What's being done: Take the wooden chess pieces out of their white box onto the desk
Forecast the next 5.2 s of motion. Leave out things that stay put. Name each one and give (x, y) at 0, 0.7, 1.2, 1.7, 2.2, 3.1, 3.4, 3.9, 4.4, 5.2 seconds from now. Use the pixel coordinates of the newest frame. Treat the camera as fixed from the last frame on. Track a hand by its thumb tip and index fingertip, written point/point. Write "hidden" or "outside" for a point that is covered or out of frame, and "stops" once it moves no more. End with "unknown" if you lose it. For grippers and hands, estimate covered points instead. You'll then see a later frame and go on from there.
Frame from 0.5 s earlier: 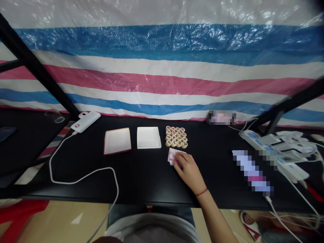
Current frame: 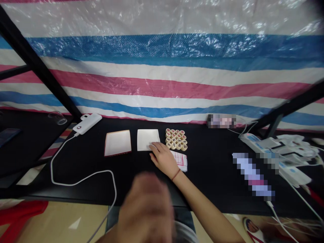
red-edged box lid: (118, 142) (129, 132) stops
white square box: (148, 140) (153, 134) (152, 134) (152, 134) (152, 134) (152, 134) (152, 134) (153, 135) (155, 150) (154, 150)
folded red and white chessboard sheet: (179, 161) (179, 161) (179, 161) (179, 161) (179, 161) (179, 161) (179, 161) (178, 161) (168, 154) (155, 152)
left hand: (127, 174)/(134, 175) (147, 144)/(143, 135) (149, 154)/(148, 159) (151, 150)/(149, 157) (151, 150)/(149, 158) (150, 151)/(148, 158) (149, 152)/(146, 159) (149, 149)/(150, 142) (147, 158)/(148, 155) (141, 154)/(142, 148)
right hand: (152, 153)/(149, 148) (154, 146)/(151, 143) (150, 161)/(153, 161) (151, 156)/(152, 159) (152, 156)/(153, 159) (151, 155)/(153, 160) (152, 158)/(159, 166) (175, 169)/(176, 159) (170, 159)/(167, 156) (166, 131)/(165, 130)

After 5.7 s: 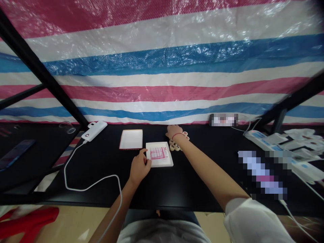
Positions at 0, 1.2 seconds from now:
left hand: (147, 160)/(148, 151) (143, 148)/(148, 142)
right hand: (168, 134)/(169, 131) (152, 150)/(148, 148)

